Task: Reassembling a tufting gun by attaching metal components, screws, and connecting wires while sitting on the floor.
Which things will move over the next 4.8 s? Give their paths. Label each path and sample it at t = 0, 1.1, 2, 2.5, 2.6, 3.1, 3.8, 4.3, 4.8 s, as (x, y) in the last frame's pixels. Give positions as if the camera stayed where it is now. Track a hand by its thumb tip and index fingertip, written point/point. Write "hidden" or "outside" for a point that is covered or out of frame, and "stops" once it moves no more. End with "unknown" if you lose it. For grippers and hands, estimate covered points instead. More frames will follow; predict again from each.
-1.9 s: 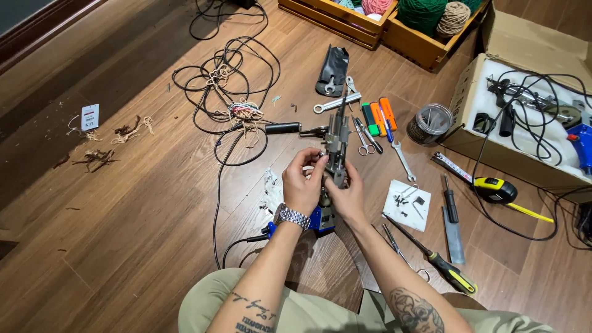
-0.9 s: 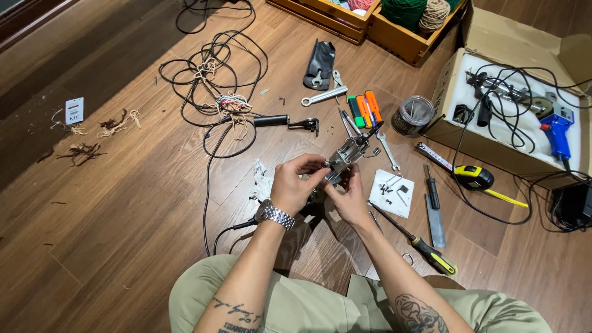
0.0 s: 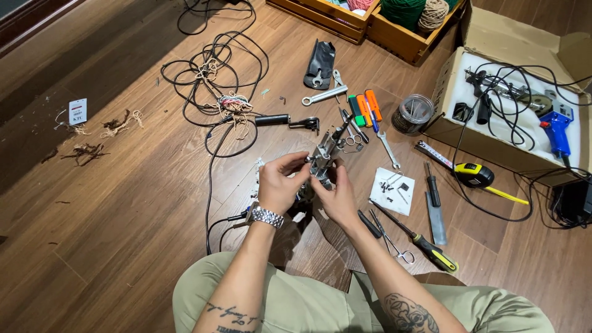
tufting gun with blue handle: (319, 168) (310, 168) (308, 171) (311, 178) (313, 177) (311, 174) (292, 146) (300, 148) (308, 156)
left hand: (309, 167)/(306, 151) (299, 155)/(301, 150) (309, 163)/(298, 146) (302, 169)/(306, 149) (306, 170)/(310, 147) (318, 177)/(326, 149) (299, 131)/(297, 109) (307, 132)/(288, 110) (320, 146)/(278, 119)
right hand: (313, 179)/(331, 158) (302, 174)/(320, 151) (308, 177)/(316, 154) (310, 181)/(321, 160) (312, 183)/(323, 163) (313, 177)/(324, 161) (292, 138)/(295, 123) (303, 156)/(305, 126) (312, 167)/(305, 132)

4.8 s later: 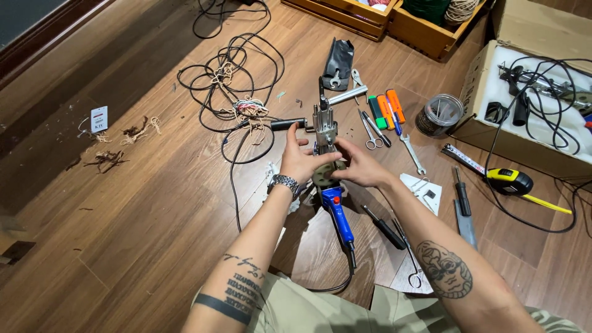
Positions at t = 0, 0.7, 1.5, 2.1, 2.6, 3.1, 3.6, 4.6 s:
tufting gun with blue handle: (327, 165) (338, 176) (342, 170) (346, 169) (341, 176) (338, 178) (339, 179) (341, 183)
crumpled white tissue: (280, 187) (296, 196) (324, 141) (343, 141) (333, 144) (319, 138) (332, 146) (319, 143)
left hand: (340, 155)/(295, 126) (286, 193)/(289, 188) (332, 136)/(324, 117) (348, 143)/(348, 128) (339, 149)/(342, 135) (323, 141)/(323, 127) (342, 145)/(338, 141) (328, 142)/(323, 135)
right hand: (331, 175)/(324, 139) (341, 182)/(334, 150) (343, 179)/(338, 151) (338, 187)/(332, 162) (337, 188)/(330, 170) (340, 187)/(333, 171) (342, 192)/(333, 172) (346, 200)/(334, 176)

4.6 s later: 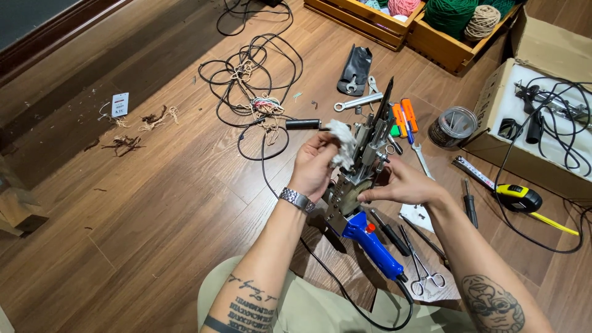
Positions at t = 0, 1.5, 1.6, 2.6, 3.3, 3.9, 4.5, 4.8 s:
crumpled white tissue: (341, 142) (342, 140) (342, 141) (325, 142) (368, 183) (371, 178) (379, 176) (388, 156)
left hand: (343, 144)/(339, 137) (340, 154)/(337, 136) (343, 154)/(339, 134) (323, 153)/(325, 136) (368, 174)/(354, 145) (367, 171)/(353, 157) stops
right hand: (358, 202)/(347, 177) (352, 197)/(347, 166) (352, 197)/(347, 166) (356, 187)/(370, 144) (355, 186)/(374, 154) (350, 191)/(365, 165) (376, 175)/(381, 167) (385, 164)/(385, 151)

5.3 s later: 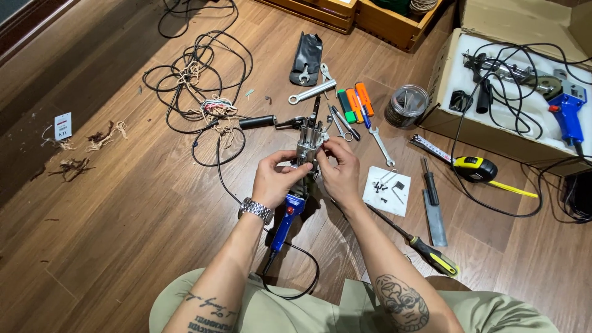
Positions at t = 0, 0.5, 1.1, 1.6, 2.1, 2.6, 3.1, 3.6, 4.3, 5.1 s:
tufting gun with blue handle: (301, 173) (302, 173) (303, 174) (304, 175) (301, 182) (300, 183) (298, 187) (295, 187) (291, 187) (282, 184)
crumpled white tissue: (322, 148) (323, 151) (323, 157) (327, 162) (330, 168) (351, 172) (322, 146) stops
small screw: hidden hidden hidden hidden hidden hidden hidden hidden (327, 191) (298, 182)
left hand: (312, 168)/(300, 156) (311, 170)/(301, 157) (313, 172)/(302, 158) (312, 175)/(304, 159) (311, 175)/(303, 160) (304, 180)/(295, 156) (295, 186)/(290, 161) (292, 200)/(290, 160) (285, 189)/(287, 164) (283, 188)/(266, 173)
right hand: (319, 150)/(317, 144) (318, 155)/(324, 140) (319, 157)/(317, 155) (322, 163)/(321, 154) (313, 178)/(313, 172) (351, 172)/(356, 167) (373, 182)/(378, 179) (365, 172)/(369, 174) (330, 189)/(331, 180) (297, 186)/(301, 176)

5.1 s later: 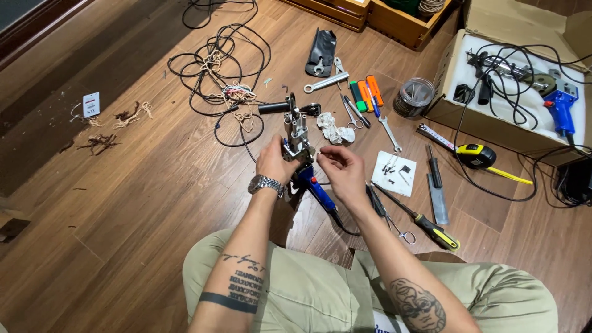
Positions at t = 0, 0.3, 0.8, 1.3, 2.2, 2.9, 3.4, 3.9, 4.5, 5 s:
small screw: (318, 153) (311, 153) (307, 153) (305, 152) hidden hidden hidden hidden hidden hidden
right hand: (318, 155)/(321, 147) (310, 154)/(316, 145) (307, 155)/(313, 149) (305, 156)/(307, 154) (306, 166)/(314, 153) (308, 154)/(311, 149) (307, 152)/(310, 151) (307, 151)/(304, 158) (360, 152)/(354, 158) (432, 193)/(434, 191)

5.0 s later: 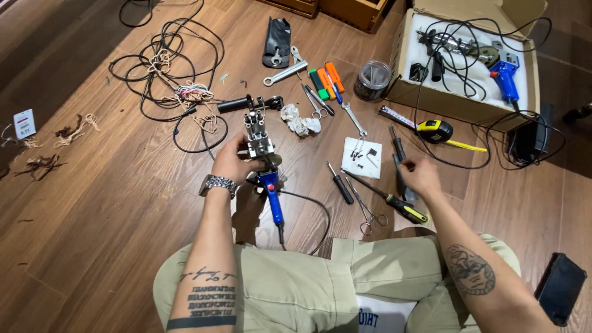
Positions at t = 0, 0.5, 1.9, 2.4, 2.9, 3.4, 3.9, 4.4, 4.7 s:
silver open-end wrench: (354, 119) (352, 114) (280, 135) (276, 145) (283, 149) (285, 151) (306, 134) (398, 163) (398, 161)
left hand: (264, 167)/(250, 147) (274, 172)/(263, 149) (271, 169)/(264, 150) (268, 169)/(263, 151) (269, 170)/(263, 150) (269, 169)/(264, 149) (271, 170)/(264, 149) (301, 166)/(257, 151) (296, 163)/(258, 160)
right hand: (398, 171)/(399, 169) (360, 127)/(362, 122) (287, 146)/(278, 142) (294, 145)/(293, 149) (297, 151)/(289, 148) (296, 153)/(291, 149) (315, 132)/(308, 133) (393, 167)/(398, 166) (396, 161)/(399, 161)

